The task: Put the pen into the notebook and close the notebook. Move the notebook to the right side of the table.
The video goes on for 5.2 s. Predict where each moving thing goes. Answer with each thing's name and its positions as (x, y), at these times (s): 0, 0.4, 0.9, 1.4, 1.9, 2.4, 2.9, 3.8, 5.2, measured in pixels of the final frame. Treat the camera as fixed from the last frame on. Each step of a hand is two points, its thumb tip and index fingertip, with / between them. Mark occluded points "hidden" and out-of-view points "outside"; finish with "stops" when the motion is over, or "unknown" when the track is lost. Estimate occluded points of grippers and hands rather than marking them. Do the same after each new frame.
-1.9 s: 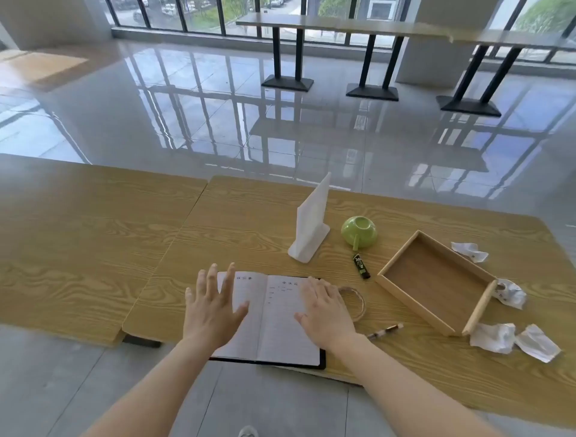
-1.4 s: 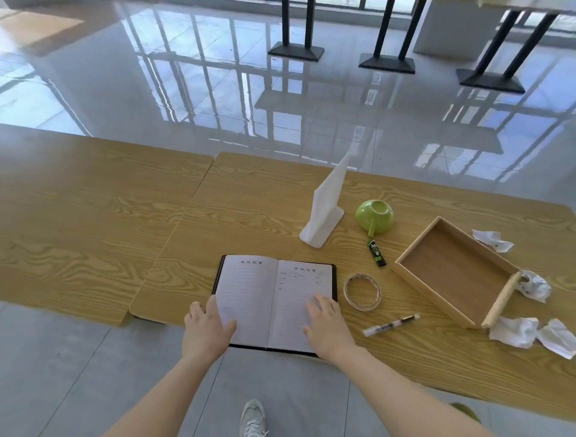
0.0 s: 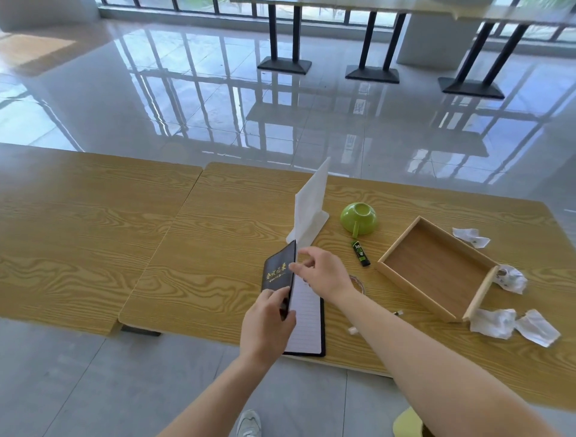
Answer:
black notebook: (292, 302) (290, 302) (295, 306) (296, 305) (289, 301) (284, 299) (288, 300) (267, 294) (287, 300)
pen: (383, 320) (383, 320) (383, 320) (377, 322) (378, 324) (358, 318) (335, 312) (263, 294) hidden
left hand: (294, 309)/(293, 287) (316, 327)/(313, 305) (322, 348)/(316, 315) (326, 328)/(309, 301) (314, 330)/(304, 295) (307, 325)/(295, 298) (277, 305)/(284, 305) (239, 286)/(252, 271) (278, 315)/(274, 294)
right hand: (289, 263)/(298, 251) (313, 285)/(312, 273) (327, 287)/(324, 278) (379, 304)/(387, 320) (378, 315)/(379, 325) (357, 310)/(359, 319) (334, 304)/(337, 312) (273, 300)/(262, 293) (303, 303)/(312, 299)

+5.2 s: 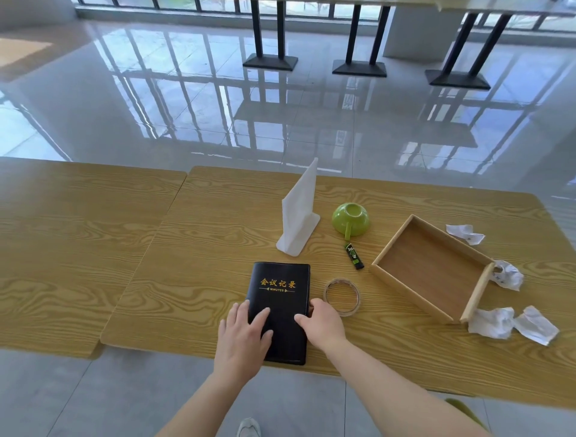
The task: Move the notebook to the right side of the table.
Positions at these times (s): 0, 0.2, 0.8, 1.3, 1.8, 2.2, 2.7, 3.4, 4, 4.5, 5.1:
black notebook: (278, 311) (277, 311) (278, 312) (298, 301) (357, 299) (430, 302) (481, 286) (549, 274) (546, 278) (531, 272) (523, 259)
left hand: (269, 327)/(265, 304) (268, 329)/(260, 302) (270, 331)/(261, 302) (286, 321)/(280, 288) (347, 319)/(345, 282) (437, 321)/(430, 284) (492, 295)/(489, 262) outside/(567, 245) outside/(559, 262) (554, 292)/(574, 268) (562, 285)/(564, 254)
right hand: (296, 313)/(306, 307) (296, 314)/(306, 305) (298, 314)/(309, 302) (318, 308)/(321, 298) (384, 315)/(390, 306) (475, 319)/(479, 310) (531, 301)/(536, 294) outside outside (575, 277)/outside (569, 261)/(575, 250)

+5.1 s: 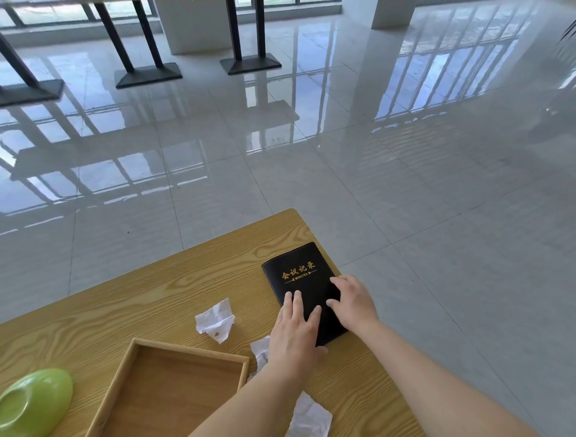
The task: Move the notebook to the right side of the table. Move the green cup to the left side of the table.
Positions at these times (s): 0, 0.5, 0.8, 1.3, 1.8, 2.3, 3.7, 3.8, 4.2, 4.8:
black notebook: (305, 294) (306, 292) (317, 286) stops
green cup: (33, 403) (33, 403) (33, 403) (33, 403) (33, 403) (34, 407) (13, 427) (10, 430) (14, 423) outside
left hand: (326, 342)/(317, 299) (269, 341)/(265, 300) (216, 377)/(200, 330) outside outside outside outside outside outside outside
right hand: (329, 297)/(333, 275) (311, 304)/(313, 281) (250, 337)/(250, 307) (139, 429)/(140, 395) outside (32, 428)/(41, 387) (31, 404)/(42, 382) (30, 411)/(54, 386) outside/(41, 426) outside

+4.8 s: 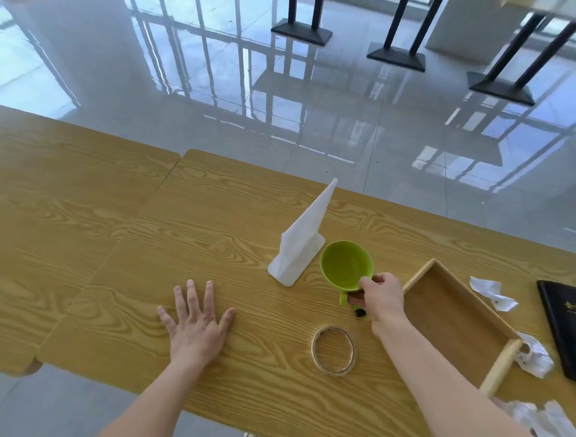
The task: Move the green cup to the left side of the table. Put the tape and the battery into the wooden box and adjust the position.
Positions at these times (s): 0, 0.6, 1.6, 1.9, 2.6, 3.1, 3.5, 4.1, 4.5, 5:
green cup: (347, 266) (270, 304) (139, 279) (127, 274) (116, 272) (112, 273) stops
left hand: (231, 306)/(204, 280) (178, 332)/(154, 310) (98, 325)/(91, 311) (99, 328)/(89, 302) (89, 301)/(92, 299) (82, 301)/(87, 302) (83, 304)/(81, 290) (171, 298)/(171, 281) (251, 296)/(249, 271) (291, 230)/(290, 222)
right hand: (363, 283)/(365, 278) (290, 317)/(292, 313) (152, 292)/(155, 285) (132, 284)/(145, 284) (143, 261)/(141, 263) (140, 265)/(140, 267) (148, 268)/(153, 265) (221, 284)/(227, 279) (322, 303)/(326, 296) (390, 340)/(392, 323)

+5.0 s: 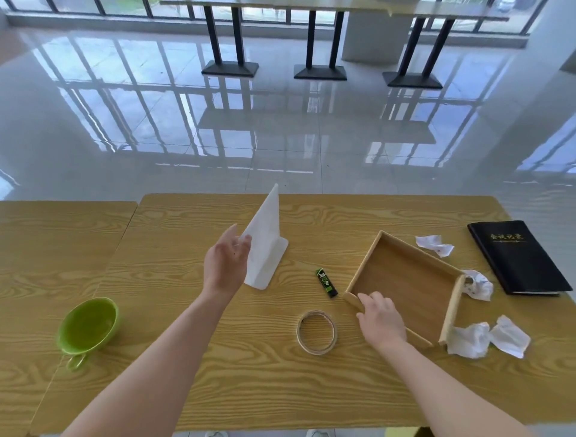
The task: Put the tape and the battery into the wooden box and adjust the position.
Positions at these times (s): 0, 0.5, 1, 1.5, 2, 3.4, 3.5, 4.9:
white sign stand: (263, 240) (259, 251) (265, 275) (267, 277) (238, 268) (192, 252) (187, 250) (176, 233)
wooden box: (406, 287) (397, 308) (394, 316) (368, 312) (336, 295) (308, 279) (304, 277) (280, 266)
roll of tape: (317, 332) (317, 332) (317, 332) (289, 327) (254, 325) (214, 283) (210, 281) (157, 250)
black and green battery: (327, 282) (327, 282) (327, 282) (312, 279) (274, 269) (238, 255) (235, 254) (213, 240)
left hand: (244, 235)/(244, 230) (240, 252)/(250, 246) (250, 287)/(258, 271) (244, 289)/(254, 273) (206, 276)/(217, 262) (140, 252)/(152, 245) (135, 248)/(149, 242) (130, 235)/(135, 227)
right hand: (361, 308)/(359, 294) (363, 345)/(353, 340) (331, 331)/(339, 333) (307, 327)/(311, 328) (272, 317)/(274, 316) (225, 275)/(236, 273) (222, 274)/(233, 270) (151, 190)/(168, 178)

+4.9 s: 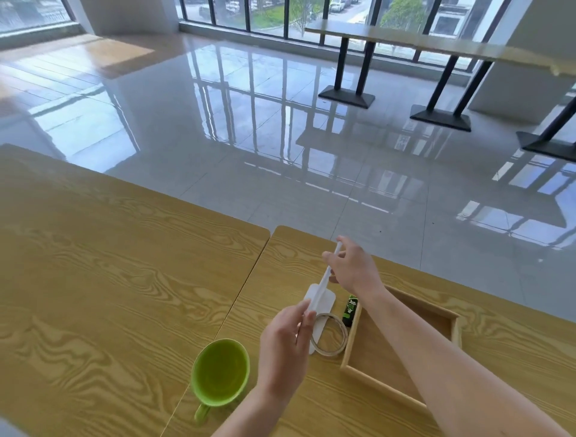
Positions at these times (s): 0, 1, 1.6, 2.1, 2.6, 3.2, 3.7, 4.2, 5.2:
white sign stand: (320, 293) (279, 247) (278, 240) (274, 242) stops
wooden box: (400, 350) (400, 350) (400, 350) (400, 350) (400, 350) (400, 350) (400, 350) (400, 350) (389, 354)
roll of tape: (328, 334) (277, 274) (275, 263) (278, 263) (290, 270) (291, 274) (314, 276) (337, 288) (394, 320)
black and green battery: (349, 311) (349, 311) (349, 311) (349, 311) (349, 311) (345, 317) (357, 299) (370, 303) (374, 302)
left hand: (310, 311)/(311, 298) (262, 247)/(265, 237) (261, 238)/(263, 229) (256, 243)/(252, 236) (299, 293)/(299, 284) (288, 290)/(294, 294) (311, 296)/(313, 299) (333, 308)/(336, 311) (367, 335)/(363, 301)
right hand: (325, 250)/(336, 236) (278, 204)/(285, 200) (277, 196)/(285, 191) (294, 208)/(303, 208) (357, 307)/(357, 303) (345, 318)/(351, 296) (349, 309)/(361, 282) (366, 317)/(372, 284) (408, 326)/(414, 321)

